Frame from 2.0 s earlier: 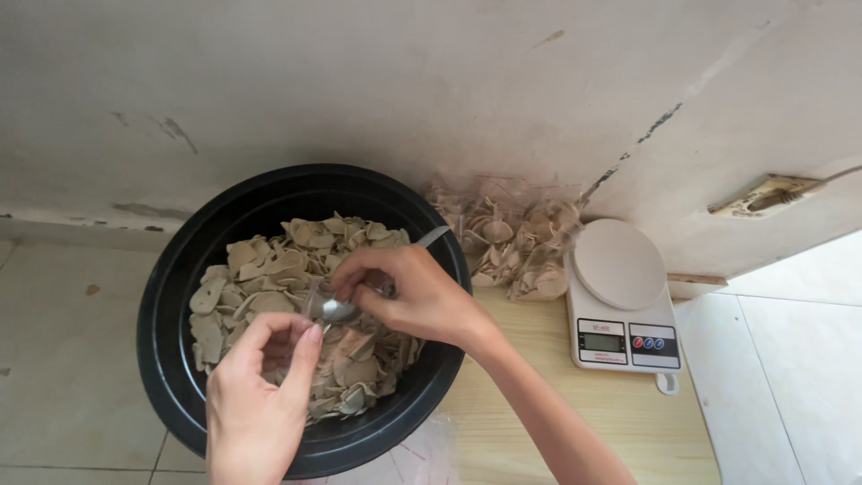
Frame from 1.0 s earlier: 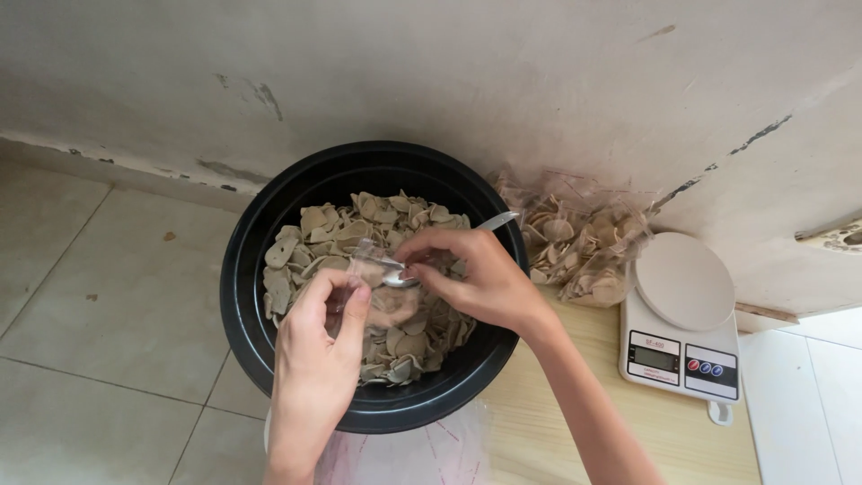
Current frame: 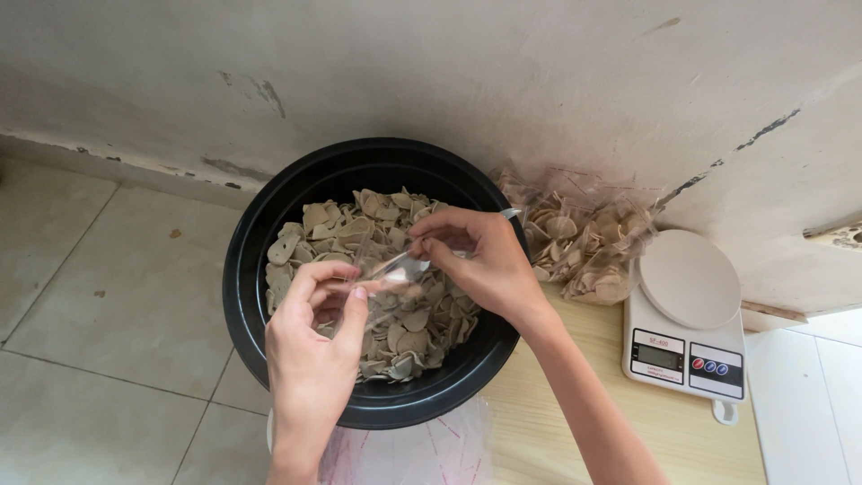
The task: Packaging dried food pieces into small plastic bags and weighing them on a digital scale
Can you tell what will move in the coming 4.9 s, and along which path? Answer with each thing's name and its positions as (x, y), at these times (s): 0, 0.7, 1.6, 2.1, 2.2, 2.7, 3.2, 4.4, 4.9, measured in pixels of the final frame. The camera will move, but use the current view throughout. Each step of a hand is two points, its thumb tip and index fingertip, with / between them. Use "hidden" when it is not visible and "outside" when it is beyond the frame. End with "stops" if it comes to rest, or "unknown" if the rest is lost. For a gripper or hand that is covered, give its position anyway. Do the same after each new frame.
small clear zip bag: (385, 282) (388, 276) (394, 291) (396, 285) (399, 288) (389, 273) (401, 276) (387, 263) (383, 310)
left hand: (360, 299)/(355, 274) (352, 296)/(350, 276) (386, 305)/(383, 300) (373, 301)/(374, 300) (371, 298)/(372, 299) (353, 291)/(357, 292) (352, 293)/(366, 289) (362, 299)/(367, 297) (371, 301)/(383, 312)
right hand: (430, 249)/(410, 238) (447, 228)/(427, 214) (416, 288)/(395, 265) (425, 265)/(405, 244) (428, 260)/(408, 240) (436, 239)/(424, 228) (441, 233)/(426, 222) (420, 252)/(406, 217) (412, 297)/(387, 260)

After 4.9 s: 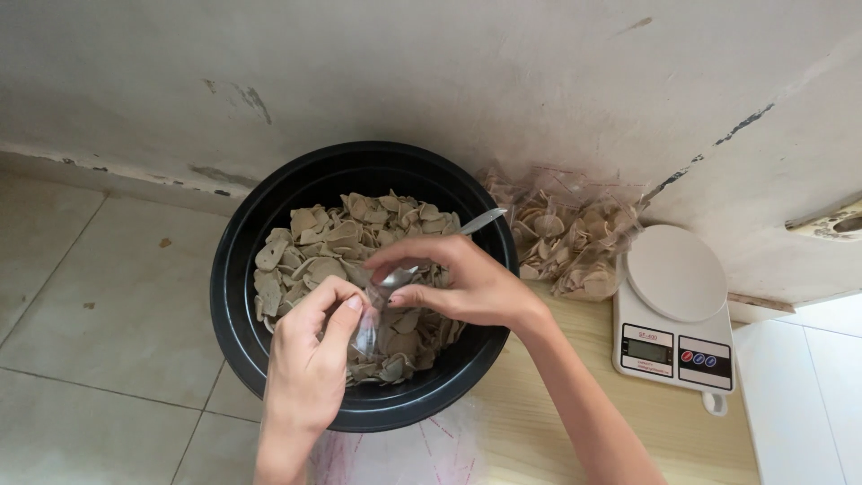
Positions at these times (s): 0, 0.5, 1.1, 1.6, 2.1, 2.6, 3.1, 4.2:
small clear zip bag: (368, 315) (382, 283) (383, 307) (380, 305) (374, 268) (377, 253) (371, 263) (356, 281)
left hand: (356, 307)/(369, 317) (365, 304)/(371, 306) (376, 314)/(362, 299) (361, 315)/(349, 304) (351, 299)/(342, 288) (344, 304)/(334, 275) (341, 309)/(338, 275) (347, 305)/(308, 256)
right hand: (397, 301)/(370, 265) (396, 293)/(375, 234) (403, 306)/(370, 262) (406, 288)/(374, 262) (413, 248)/(395, 228) (420, 233)/(407, 210) (413, 241)/(405, 220) (384, 301)/(368, 224)

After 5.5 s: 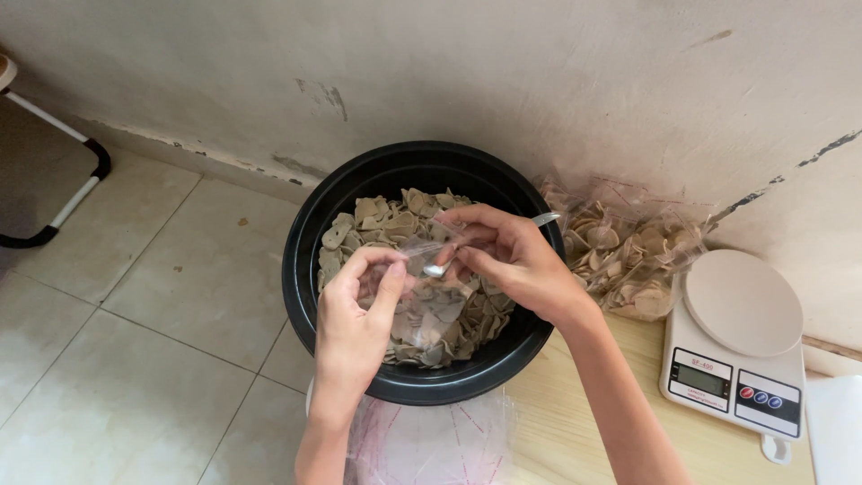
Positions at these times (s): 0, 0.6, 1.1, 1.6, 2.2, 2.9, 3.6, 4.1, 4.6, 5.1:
small clear zip bag: (426, 288) (431, 276) (441, 282) (446, 297) (447, 287) (432, 279) (429, 296) (425, 298) (429, 301) (442, 310)
left hand: (401, 267)/(409, 265) (401, 268)/(416, 284) (405, 267)/(419, 285) (448, 306)/(453, 293) (409, 269)/(429, 272) (395, 266)/(405, 268) (408, 268)/(420, 265) (429, 290)/(426, 257) (438, 319)/(445, 255) (450, 351)/(474, 290)
right hand: (469, 253)/(439, 217) (456, 263)/(436, 228) (449, 278)/(436, 232) (445, 287)/(433, 239) (433, 298)/(426, 225) (441, 258)/(461, 242) (430, 287)/(426, 260) (436, 280)/(429, 265) (445, 302)/(423, 290) (467, 350)/(415, 329)

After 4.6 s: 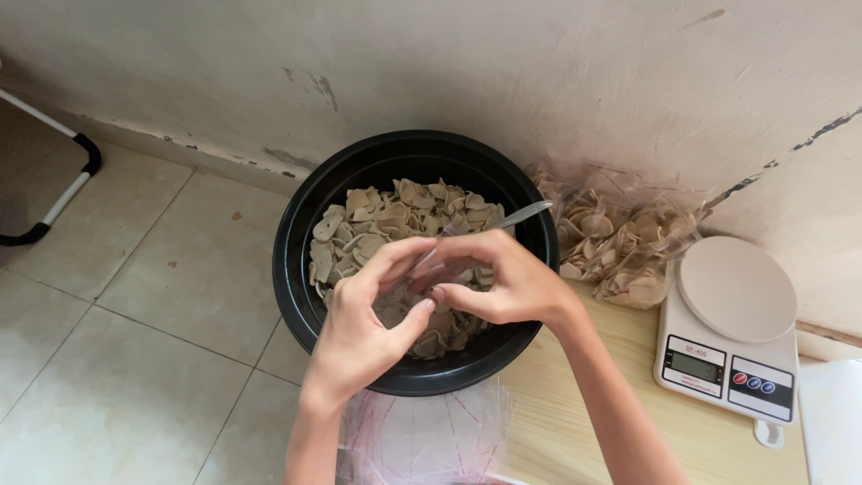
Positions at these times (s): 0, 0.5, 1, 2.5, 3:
small clear zip bag: (420, 290) (433, 298) (436, 289) (384, 231) (384, 229)
metal spoon: (482, 232) (482, 232) (482, 232) (484, 205) (503, 185)
left hand: (430, 308)/(436, 243) (442, 340)/(465, 278) (448, 326)/(444, 240) (393, 264)/(378, 214) (389, 257)/(382, 223)
right hand: (437, 290)/(415, 279) (460, 339)/(408, 319) (472, 336)/(411, 321) (493, 203)/(467, 184) (506, 183)/(508, 156)

